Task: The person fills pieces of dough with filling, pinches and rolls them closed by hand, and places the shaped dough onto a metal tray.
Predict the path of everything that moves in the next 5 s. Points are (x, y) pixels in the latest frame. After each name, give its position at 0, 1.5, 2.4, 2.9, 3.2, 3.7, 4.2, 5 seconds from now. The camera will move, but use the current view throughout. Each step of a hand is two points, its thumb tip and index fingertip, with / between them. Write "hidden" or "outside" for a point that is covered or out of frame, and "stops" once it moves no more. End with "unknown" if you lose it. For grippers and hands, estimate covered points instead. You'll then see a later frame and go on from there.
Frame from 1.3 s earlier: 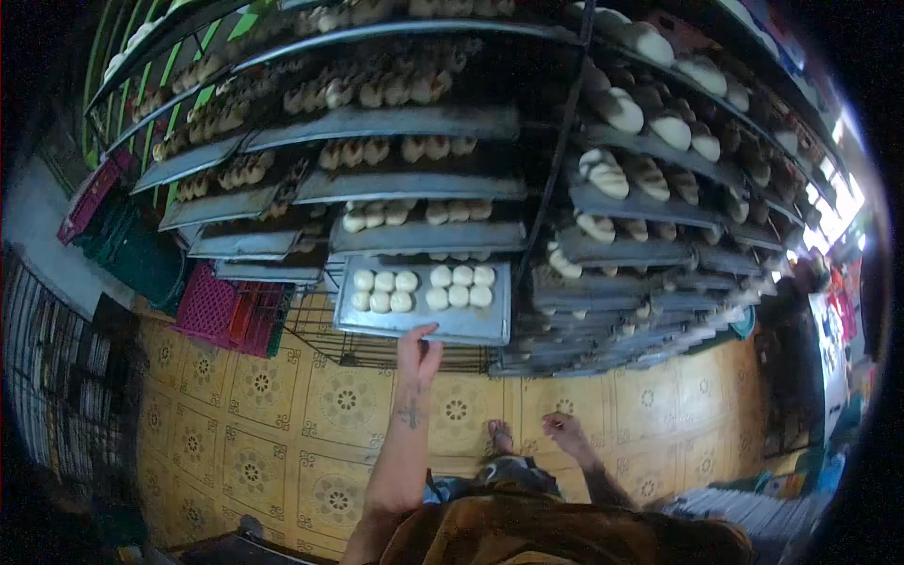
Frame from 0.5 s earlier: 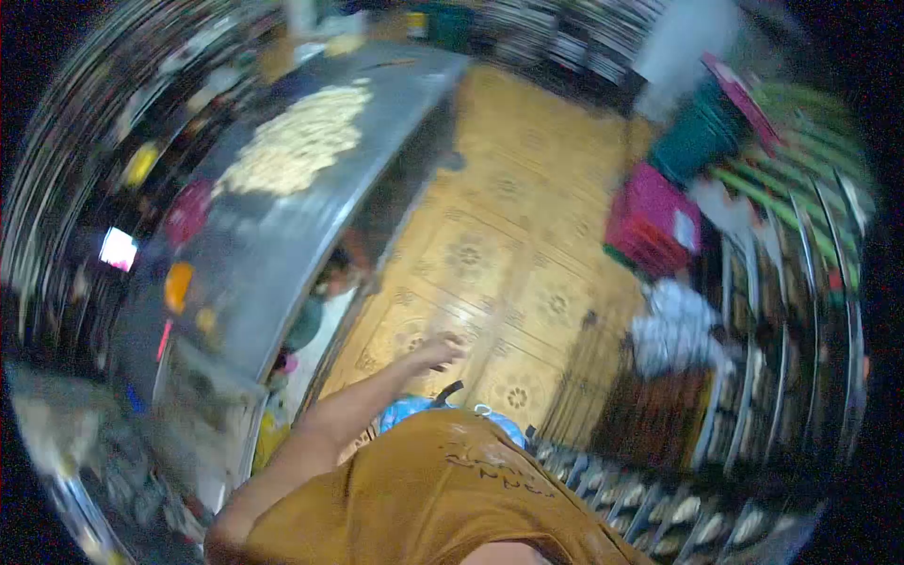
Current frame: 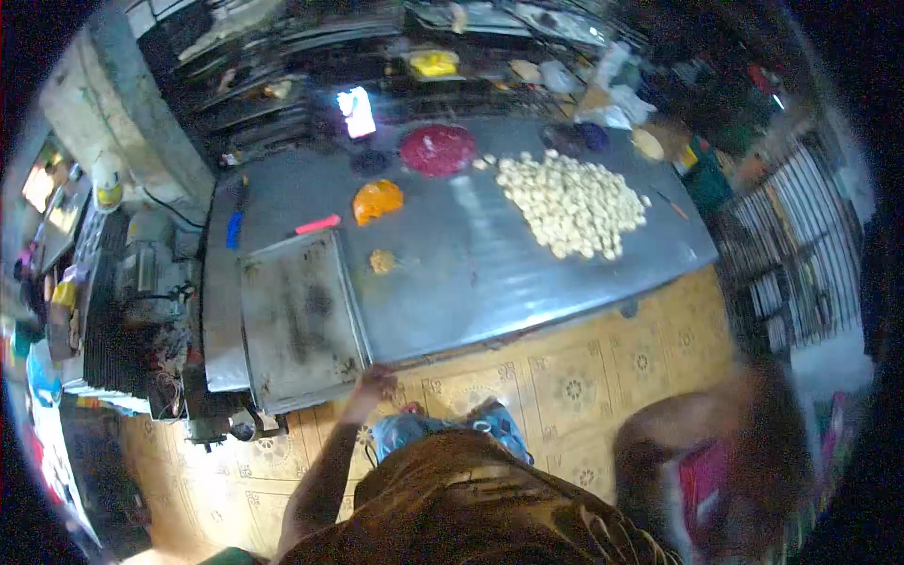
white dough piece: hidden hidden (365, 340) (392, 329) (404, 280) (410, 287) (446, 297) (387, 296)
left hand: (388, 378)/(393, 371) (451, 299)/(451, 292) (368, 322)/(366, 328) (396, 305)/(401, 311) (404, 264)/(412, 273) (406, 273)/(405, 275) (446, 284)/(444, 283) (363, 282)/(356, 280)
right hand: (586, 485)/(558, 467) (562, 213)/(560, 212) (394, 266)/(389, 262) (400, 273)/(397, 272) (420, 267)/(415, 259) (414, 270)/(409, 264) (459, 284)/(452, 274) (389, 285)/(384, 278)

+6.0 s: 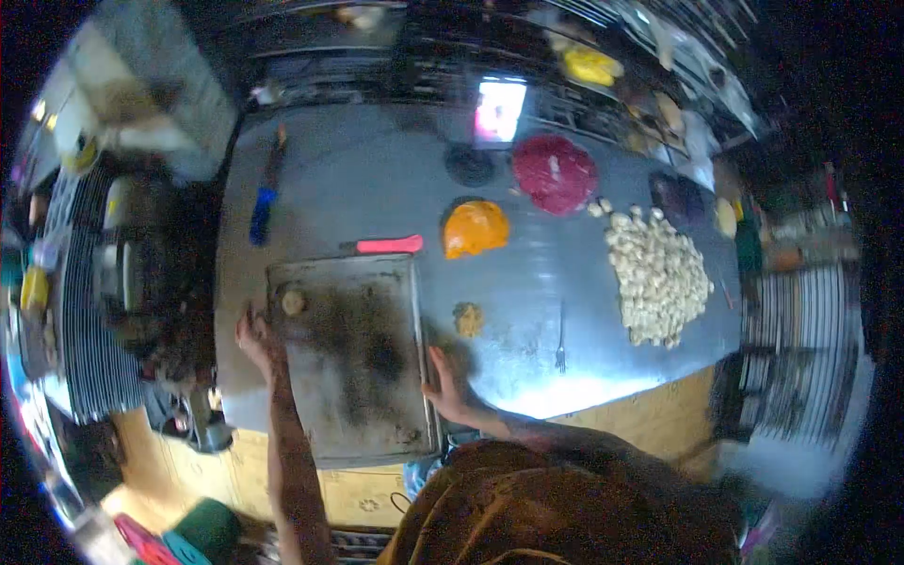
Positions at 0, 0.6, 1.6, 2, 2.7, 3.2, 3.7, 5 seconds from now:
white dough piece: hidden hidden (432, 407) (465, 407) (500, 370) (518, 381) (551, 386) (292, 326)
left hand: (260, 309)/(249, 300) (268, 365)/(254, 353) (441, 407)/(436, 399) (469, 407)/(463, 403) (499, 365)/(497, 366) (515, 389)/(514, 376) (548, 394)/(544, 391) (311, 341)/(299, 318)
right hand: (423, 387)/(433, 347) (551, 340)/(548, 324) (490, 331)/(483, 319) (490, 337)/(488, 329) (517, 394)/(512, 387) (523, 380)/(520, 367) (555, 389)/(551, 377) (533, 335)/(528, 319)

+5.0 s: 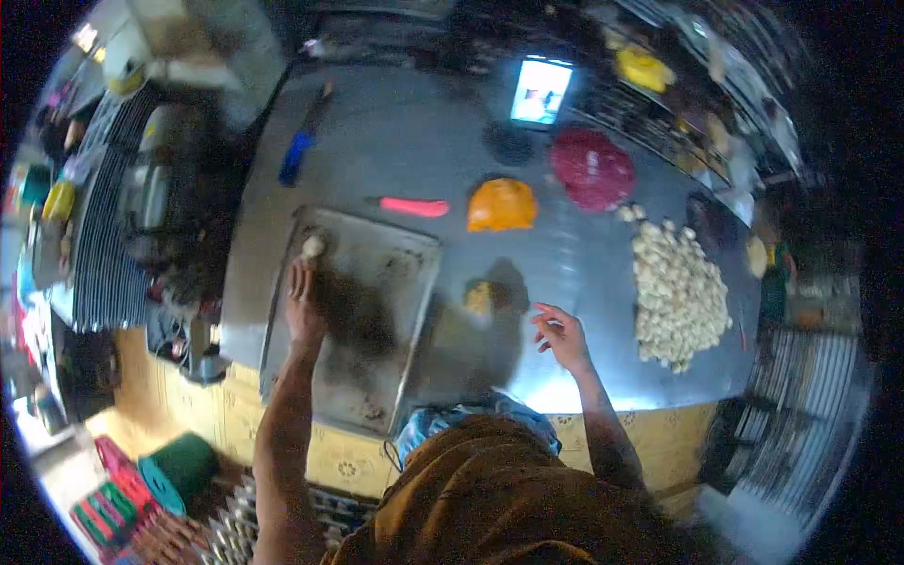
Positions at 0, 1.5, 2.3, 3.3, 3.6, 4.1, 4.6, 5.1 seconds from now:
white dough piece: hidden (435, 362) (493, 350) (533, 365) (503, 357) (387, 310) (360, 282) (333, 252)
left hand: (318, 285)/(310, 259) (443, 376)/(443, 367) (513, 361)/(513, 364) (535, 382)/(536, 375) (523, 372)/(522, 354) (380, 315)/(383, 311) (338, 280)/(340, 250) (457, 348)/(460, 330)
right hand: (540, 321)/(538, 304) (495, 297)/(492, 289) (529, 381)/(521, 364) (556, 380)/(554, 372) (521, 374)/(518, 370) (393, 314)/(392, 301) (529, 348)/(524, 335) (674, 292)/(675, 287)

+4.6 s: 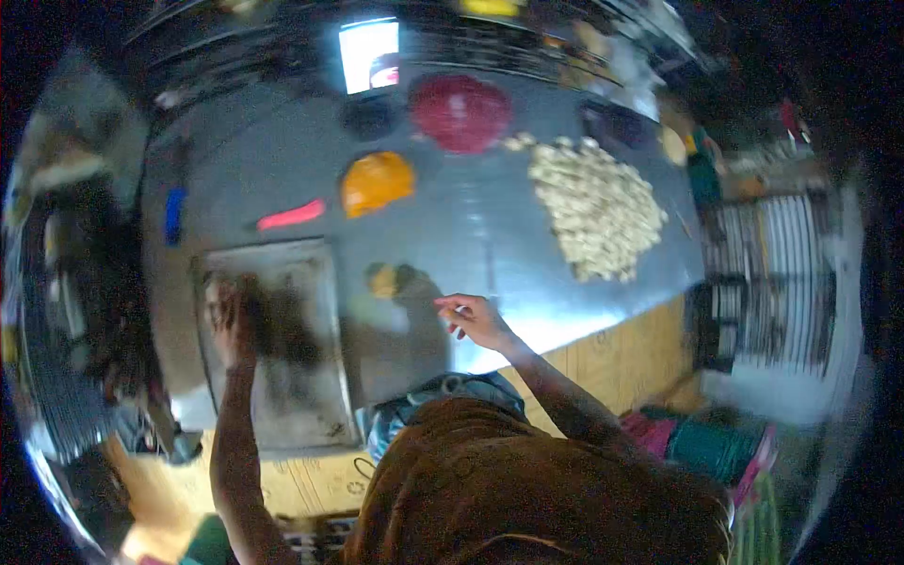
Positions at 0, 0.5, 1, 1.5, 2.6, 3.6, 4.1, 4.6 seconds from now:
white dough piece: (267, 309) (232, 291) stops
white dough piece: hidden hidden (387, 352) (372, 380) (424, 354) (440, 344) (242, 340) (227, 313)
left hand: (246, 315)/(236, 286) (374, 339)/(371, 320) (390, 348)/(387, 344) (378, 376)/(376, 374) (423, 357)/(420, 351) (441, 349)/(425, 333) (251, 340)/(246, 330) (220, 323)/(215, 302)
right hand: (448, 312)/(440, 301) (590, 204)/(589, 199) (414, 311)/(407, 299) (408, 302)/(401, 295) (432, 354)/(426, 339) (443, 341)/(436, 331) (317, 338)/(301, 320) (499, 270)/(491, 257)

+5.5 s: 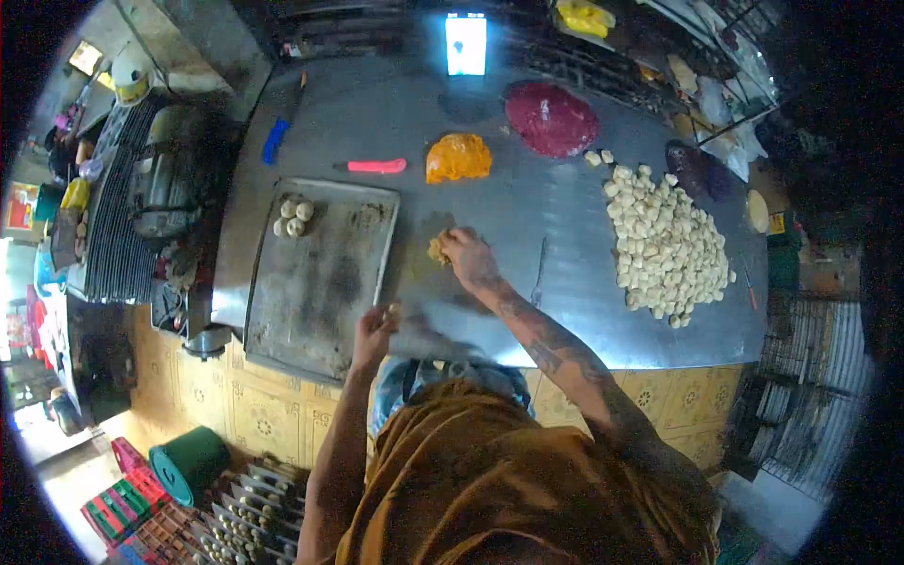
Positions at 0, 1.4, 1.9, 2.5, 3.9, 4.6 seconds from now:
white dough piece: (393, 312) (451, 317) (488, 320) (469, 301) (318, 214) (318, 214)
left hand: (396, 314)/(397, 307) (445, 324)/(447, 317) (487, 325)/(487, 319) (474, 311)/(463, 291) (404, 293)/(407, 278) (379, 322)/(381, 315)
right hand: (451, 253)/(446, 241) (462, 325)/(457, 310) (503, 329)/(498, 317) (478, 313)/(473, 301) (637, 230)/(640, 227) (448, 238)/(445, 233)

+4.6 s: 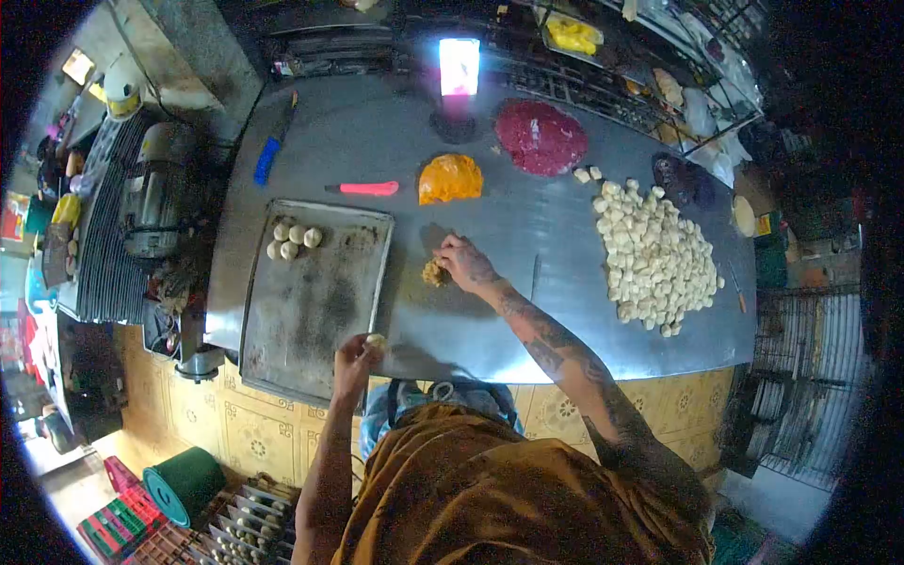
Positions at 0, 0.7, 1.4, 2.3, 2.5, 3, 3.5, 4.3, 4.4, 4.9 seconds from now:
white dough piece: (374, 342) (427, 353) (449, 330) (490, 340) (465, 327) (328, 281) (303, 254) stops
white dough piece: hidden hidden hidden hidden hidden hidden hidden (452, 311) (408, 318) (387, 353)
left hand: (377, 345)/(378, 338) (427, 349)/(429, 352) (444, 327)/(444, 321) (487, 346)/(486, 337) (464, 329)/(453, 307) (323, 285)/(320, 277) (306, 272)/(304, 245) (453, 322)/(452, 314) (412, 325)/(414, 318) (390, 353)/(389, 355)
right hand: (443, 260)/(440, 255) (458, 291)/(457, 285) (458, 329)/(454, 314) (500, 344)/(494, 335) (466, 327)/(471, 322) (360, 288)/(354, 265) (544, 299)/(540, 288) (473, 305)/(469, 296) (457, 285)/(453, 273) (455, 285)/(450, 276)

